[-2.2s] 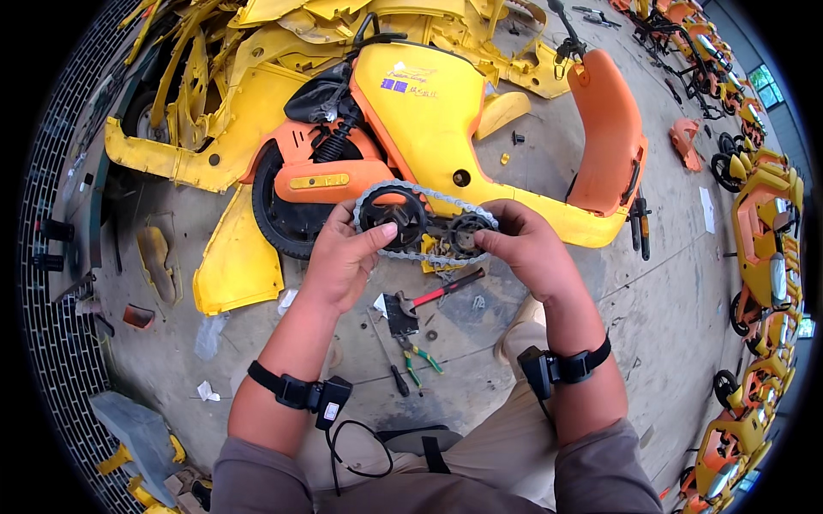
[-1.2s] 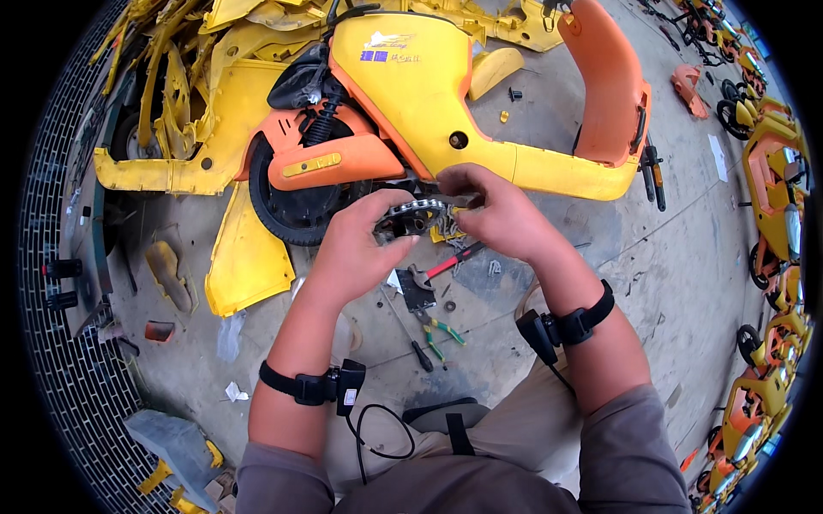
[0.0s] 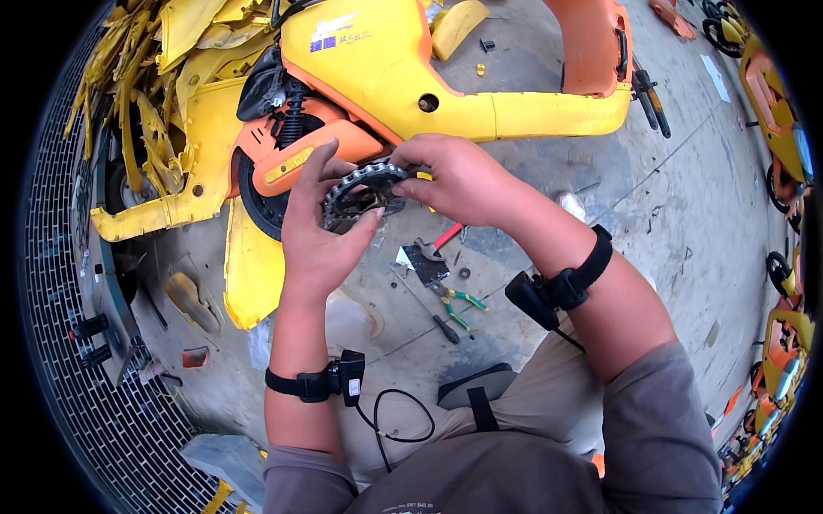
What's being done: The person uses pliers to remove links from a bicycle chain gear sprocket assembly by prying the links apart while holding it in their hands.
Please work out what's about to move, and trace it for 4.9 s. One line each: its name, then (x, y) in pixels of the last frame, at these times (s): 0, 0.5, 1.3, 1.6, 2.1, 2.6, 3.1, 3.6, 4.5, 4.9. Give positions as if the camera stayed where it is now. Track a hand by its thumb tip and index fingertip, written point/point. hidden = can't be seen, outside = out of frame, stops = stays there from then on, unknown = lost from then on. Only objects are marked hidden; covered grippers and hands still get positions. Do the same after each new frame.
large black sprocket: (363, 197) (362, 194) (366, 181) (365, 171) (363, 168) (363, 168) (375, 167) (385, 162) (381, 157) (378, 168)
metal chain loop: (364, 175) (361, 171) (364, 160) (362, 149) (361, 145) (362, 148) (371, 148) (381, 142) (378, 132) (376, 149)
left hand: (374, 216)/(332, 143) (372, 213)/(333, 147) (370, 208)/(335, 150) (378, 205)/(342, 147) (371, 200)/(332, 142) (371, 202)/(335, 148) (373, 197)/(350, 158) (358, 184)/(350, 166) (366, 183)/(360, 166) (356, 179)/(349, 167)
right hand: (404, 193)/(398, 171) (399, 191)/(393, 169) (395, 170)/(390, 154) (394, 164)/(390, 148) (398, 170)/(395, 151) (398, 165)/(396, 149) (401, 157)/(398, 141) (414, 148)/(409, 133) (409, 143)/(402, 129) (413, 162)/(408, 148)

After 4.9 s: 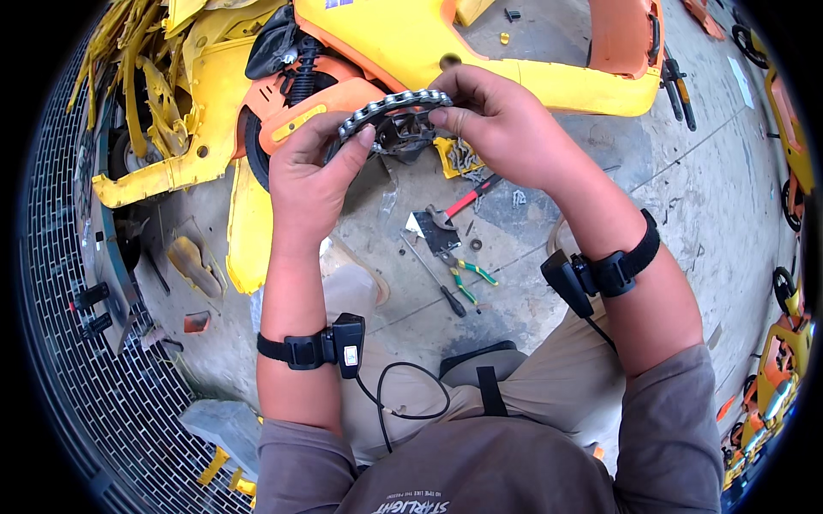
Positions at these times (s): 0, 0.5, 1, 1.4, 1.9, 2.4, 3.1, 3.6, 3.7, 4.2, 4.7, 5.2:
large black sprocket: (395, 122) (394, 132) (400, 144) (407, 139) (418, 142) (428, 154) (424, 129) (413, 129) (410, 126) (386, 120) (430, 94) (476, 78)
metal chain loop: (393, 102) (393, 116) (398, 133) (406, 128) (416, 133) (427, 147) (420, 112) (412, 113) (407, 109) (383, 114) (449, 87) (448, 102)
left hand: (370, 133)/(362, 121) (374, 139)/(367, 126) (391, 152)/(385, 136) (390, 148)/(384, 135) (399, 159)/(394, 139) (440, 181)/(430, 140) (429, 160)/(411, 121) (421, 162)/(404, 123) (422, 160)/(404, 121) (413, 142)/(385, 123) (403, 131)/(382, 103) (376, 104)/(430, 106)
right hand: (435, 118)/(430, 103) (438, 135)/(432, 117) (438, 143)/(430, 125) (439, 139)/(434, 122) (437, 145)/(432, 127) (447, 153)/(449, 139) (490, 79)/(478, 64) (463, 141)/(445, 91) (455, 131)/(449, 86) (404, 150)/(416, 116) (456, 99)/(441, 75) (499, 80)/(465, 50)

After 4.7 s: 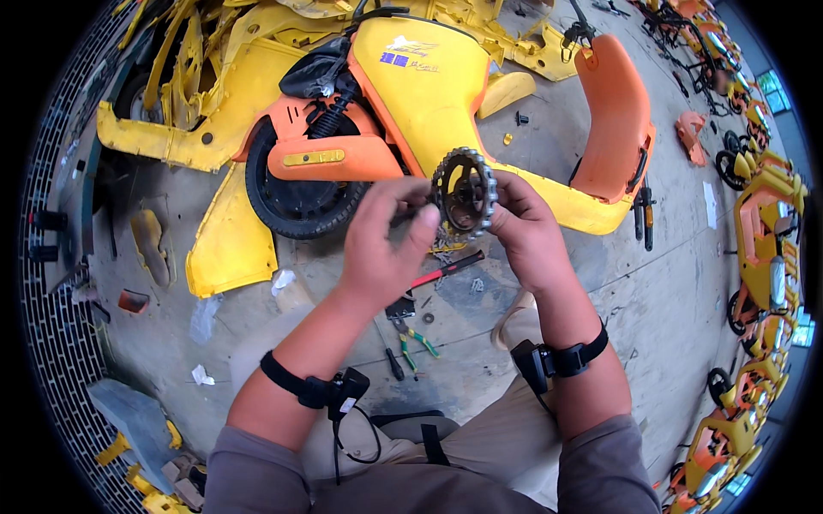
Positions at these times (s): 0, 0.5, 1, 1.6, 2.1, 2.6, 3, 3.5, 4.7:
large black sprocket: (463, 193) (502, 193) (502, 196) (461, 242) (515, 203) (540, 192) (551, 209) (544, 211) (432, 244)
metal chain loop: (480, 193) (473, 203) (468, 194) (437, 216) (438, 205) (414, 305) (442, 337) (462, 319) hidden
small black sprocket: hidden (441, 238) (431, 240) (424, 232) (423, 247) (413, 298) (444, 334) (444, 316) hidden
left hand: (437, 217)/(424, 186) (414, 182)/(451, 198) (421, 188)/(440, 198) (410, 180)/(426, 188) (424, 198)/(432, 204) (418, 296)/(405, 279) (443, 329)/(443, 313) (439, 316)/(441, 296) (361, 188)/(436, 182)
right hand: (480, 204)/(472, 177) (521, 203)/(500, 166) (521, 209)/(500, 168) (475, 237)/(457, 217) (515, 196)/(526, 202) (551, 188)/(554, 193) (562, 205)/(566, 207) (555, 208)/(559, 209) (459, 246)/(422, 213)

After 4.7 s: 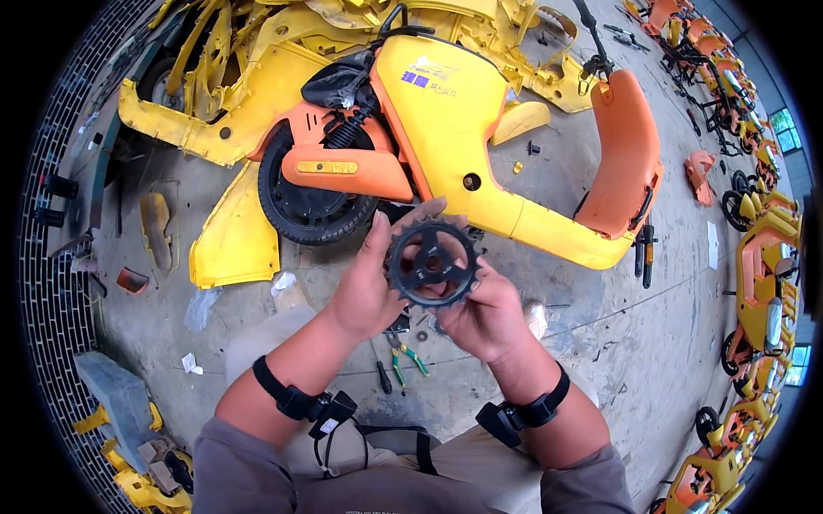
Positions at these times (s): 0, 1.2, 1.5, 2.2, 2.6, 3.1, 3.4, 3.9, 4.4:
large black sprocket: (432, 263) (394, 264) (393, 267) (380, 261) (383, 263) (380, 269) (378, 277) (388, 270) (392, 253)
left hand: (371, 204)/(442, 205) (317, 219)/(426, 214) (325, 232)/(430, 221) (322, 197)/(400, 203) (331, 198)/(403, 203) (330, 198)/(401, 202) (334, 199)/(402, 206) (334, 196)/(413, 206) (332, 194)/(414, 193)
right hand: (458, 269)/(426, 233) (386, 296)/(408, 222) (383, 297)/(405, 223) (390, 290)/(402, 260) (388, 313)/(404, 265) (374, 338)/(406, 279) (368, 356)/(411, 293) (379, 343)/(411, 275) (420, 283)/(409, 254)

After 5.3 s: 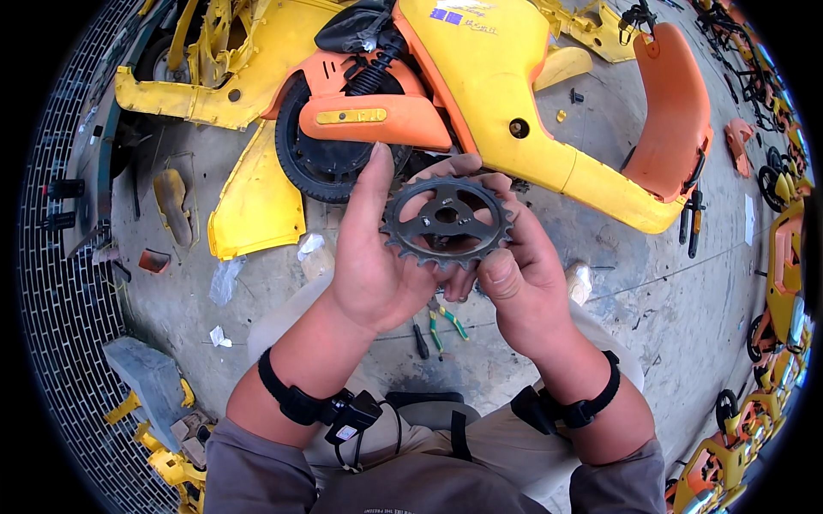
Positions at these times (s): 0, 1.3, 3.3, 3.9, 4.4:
large black sprocket: (446, 218) (431, 210) (318, 187) (259, 208) (318, 222)
metal chain loop: hidden (496, 298) (474, 287) (489, 292) (489, 292)
left hand: (364, 148)/(482, 160) (335, 143)/(445, 134) (220, 160)/(346, 124) (189, 188)/(275, 155) (241, 181)/(341, 165)
right hand: (487, 266)/(462, 212) (482, 222)/(459, 212) (481, 292)/(493, 289) (437, 331)/(460, 319) (441, 326)/(453, 318)

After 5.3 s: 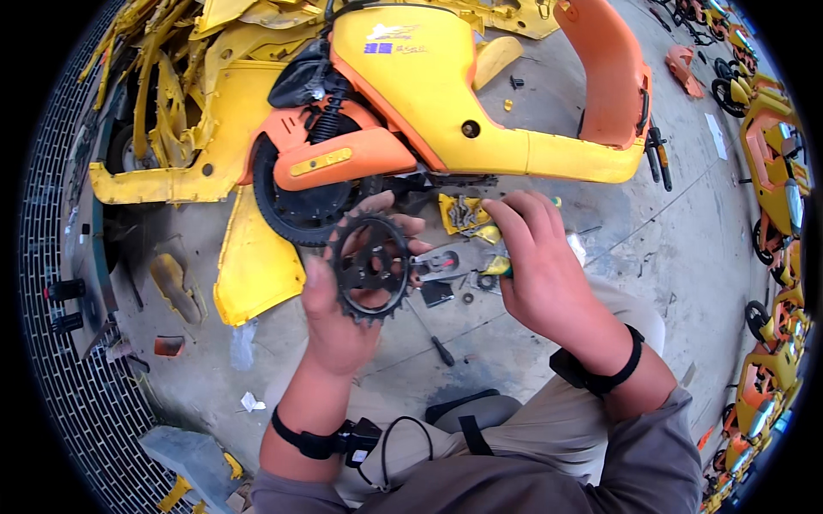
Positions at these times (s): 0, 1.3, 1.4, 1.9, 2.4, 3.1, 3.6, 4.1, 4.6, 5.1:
large black sprocket: (372, 266) (430, 259) (428, 260) (423, 265) (422, 263) (402, 259) (406, 256) (410, 239) (417, 235) (365, 193)
green and yellow pliers: (473, 254) (520, 237) (523, 236) (515, 234) (503, 236) (483, 246) (486, 245) (492, 244) (495, 240) (571, 151)
left hand: (292, 254)/(387, 199) (457, 309)/(411, 189) (455, 309)/(409, 190) (449, 308)/(412, 203) (451, 301)/(415, 200) (411, 285)/(412, 201) (409, 285)/(414, 200) (422, 266)/(419, 194) (428, 260)/(422, 190) (364, 196)/(357, 155)

